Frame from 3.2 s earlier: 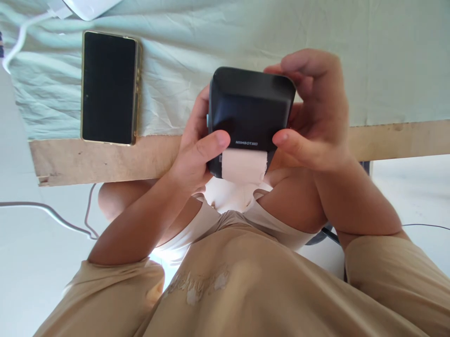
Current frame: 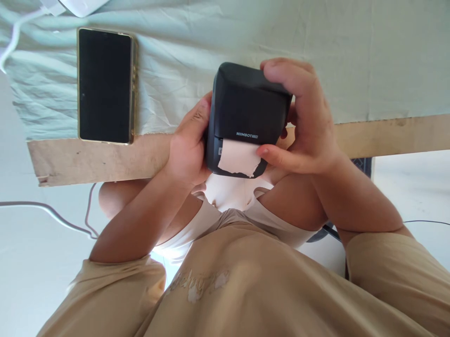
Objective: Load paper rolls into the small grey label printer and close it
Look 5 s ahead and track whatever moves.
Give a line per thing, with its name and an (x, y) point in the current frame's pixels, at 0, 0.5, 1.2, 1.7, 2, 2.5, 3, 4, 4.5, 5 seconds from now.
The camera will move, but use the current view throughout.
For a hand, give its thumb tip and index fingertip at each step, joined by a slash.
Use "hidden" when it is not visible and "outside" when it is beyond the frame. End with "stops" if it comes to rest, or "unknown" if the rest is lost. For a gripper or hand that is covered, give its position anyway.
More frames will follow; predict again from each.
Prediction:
small grey label printer: (247, 121) (253, 120) (251, 126) (249, 117) (235, 112) (236, 113) (238, 113) (245, 116) (249, 118) (248, 120)
white paper roll with wide black core: (239, 157) (258, 123) (259, 129) (431, 21) (347, 54) (350, 56) stops
white paper roll with narrow core: (295, 76) (295, 76) (295, 76) (295, 76) (295, 76) (295, 76) (290, 83) (304, 71) (273, 97) (259, 109)
left hand: (215, 92)/(236, 98) (236, 102)/(244, 101) (255, 111)/(248, 101) (237, 100)/(239, 97) (209, 88)/(228, 95) (211, 80)/(230, 89) (209, 86)/(228, 91) unknown

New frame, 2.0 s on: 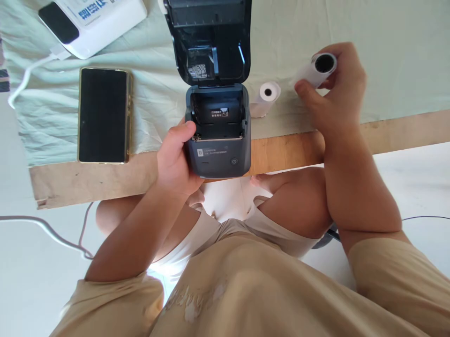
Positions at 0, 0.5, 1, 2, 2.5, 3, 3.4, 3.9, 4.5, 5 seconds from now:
small grey label printer: (218, 129) (219, 130) (220, 130) (227, 133) (230, 134) (229, 136) (227, 135) (232, 135) (228, 135) (227, 134)
white paper roll with wide black core: (314, 72) (306, 80) stops
white paper roll with narrow core: (264, 98) (264, 98) (265, 101) (274, 92) (244, 118) (238, 126) (228, 136) (233, 139) (228, 139) (227, 140)
right hand: (292, 93)/(307, 70) (282, 114)/(280, 71) (250, 114)/(253, 80) (269, 94)/(269, 75) (235, 135)/(250, 129) (246, 127)/(237, 132) (241, 147)/(236, 159) (269, 121)/(260, 119) (239, 143)/(257, 63) (234, 152)/(252, 62)

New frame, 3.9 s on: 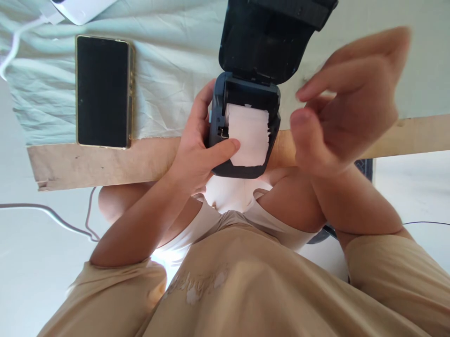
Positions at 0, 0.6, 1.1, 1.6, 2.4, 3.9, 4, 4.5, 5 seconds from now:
white paper roll with narrow core: (248, 127) (243, 127) (242, 128) (246, 144) (242, 166) (239, 160) (238, 161) (251, 129) (254, 129)
left hand: (252, 134)/(220, 84) (253, 141)/(215, 83) (249, 132)/(215, 83) (245, 146)/(224, 80) (231, 112)/(231, 89) (211, 81)/(228, 77) (209, 79)/(226, 77) (226, 95)/(232, 86) (233, 104)/(234, 90)
right hand: (297, 109)/(284, 105) (252, 133)/(287, 34) (247, 143)/(282, 30) (273, 139)/(270, 106) (262, 146)/(251, 86) (256, 144)/(252, 88) (250, 154)/(251, 87) (323, 83)/(324, 71) (261, 122)/(250, 108)

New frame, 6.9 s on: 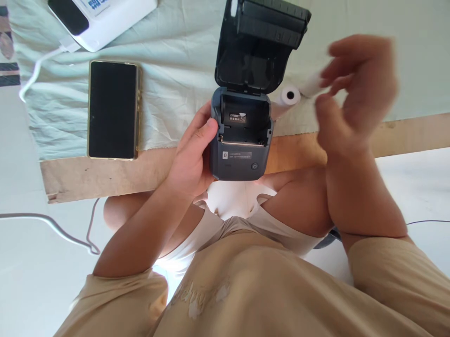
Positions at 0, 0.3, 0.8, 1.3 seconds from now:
white paper roll with wide black core: (313, 82) (320, 76) (366, 48) (265, 123)
left hand: (217, 106)/(227, 108) (221, 103)/(230, 106) (220, 104)/(229, 109) (240, 124)/(227, 101)
right hand: (310, 107)/(317, 59) (307, 94)/(315, 52) (350, 59)/(366, 33) (241, 138)/(261, 115)

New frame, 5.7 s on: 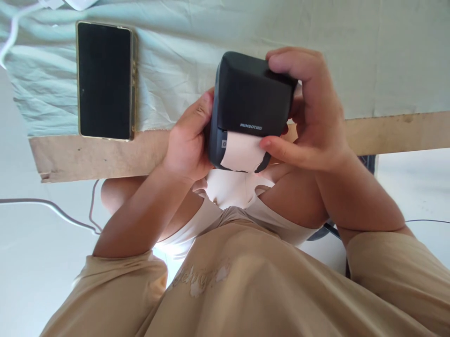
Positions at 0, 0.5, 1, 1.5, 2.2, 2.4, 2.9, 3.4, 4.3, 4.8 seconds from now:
small grey label printer: (251, 112) (256, 111) (252, 122) (247, 115) stops
white paper roll with wide black core: (243, 151) (261, 118) (260, 125) (442, 20) (349, 50) (359, 48) stops
white paper roll with narrow core: hidden (304, 75) (304, 75) (304, 75) (304, 75) (304, 75) (299, 82) (295, 82) (352, 30) (266, 95)
left hand: (216, 63)/(238, 100) (232, 70)/(243, 101) (248, 98)/(251, 107) (232, 88)/(240, 100) (231, 80)/(241, 96) (235, 83)/(240, 100) (230, 83)/(238, 99) (230, 85)/(241, 96) (236, 87)/(241, 100) (240, 90)/(239, 97)
right hand: (257, 151)/(257, 70) (358, 50)/(346, 61) (261, 126)/(255, 116) (432, 5)/(385, 18) (332, 78)/(362, 27) (357, 72)/(383, 4) (282, 97)/(282, 71) (276, 103)/(278, 68) (318, 77)/(354, 60) (263, 103)/(268, 106)

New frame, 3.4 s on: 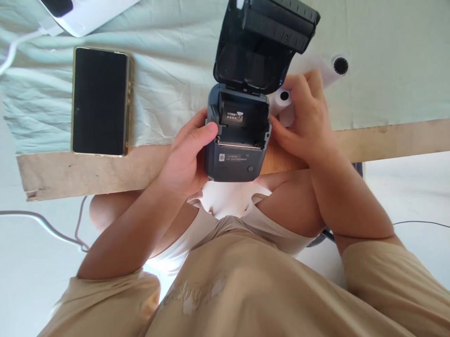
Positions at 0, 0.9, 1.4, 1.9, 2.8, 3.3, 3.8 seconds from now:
white paper roll with narrow core: (281, 101) (320, 69) (254, 115) (242, 129) (237, 138) (236, 159) (235, 166)
left hand: (221, 108)/(232, 117) (226, 109)/(231, 119) (230, 112)/(230, 116) (221, 109)/(226, 118) (236, 132)/(223, 110) (244, 134)/(220, 102) (220, 103)/(225, 112)
right hand: (265, 118)/(265, 88) (297, 104)/(327, 89) (253, 121)/(257, 124) (246, 140)/(249, 154) (258, 164)/(254, 144) (251, 138)/(252, 126) (251, 146)/(239, 92)

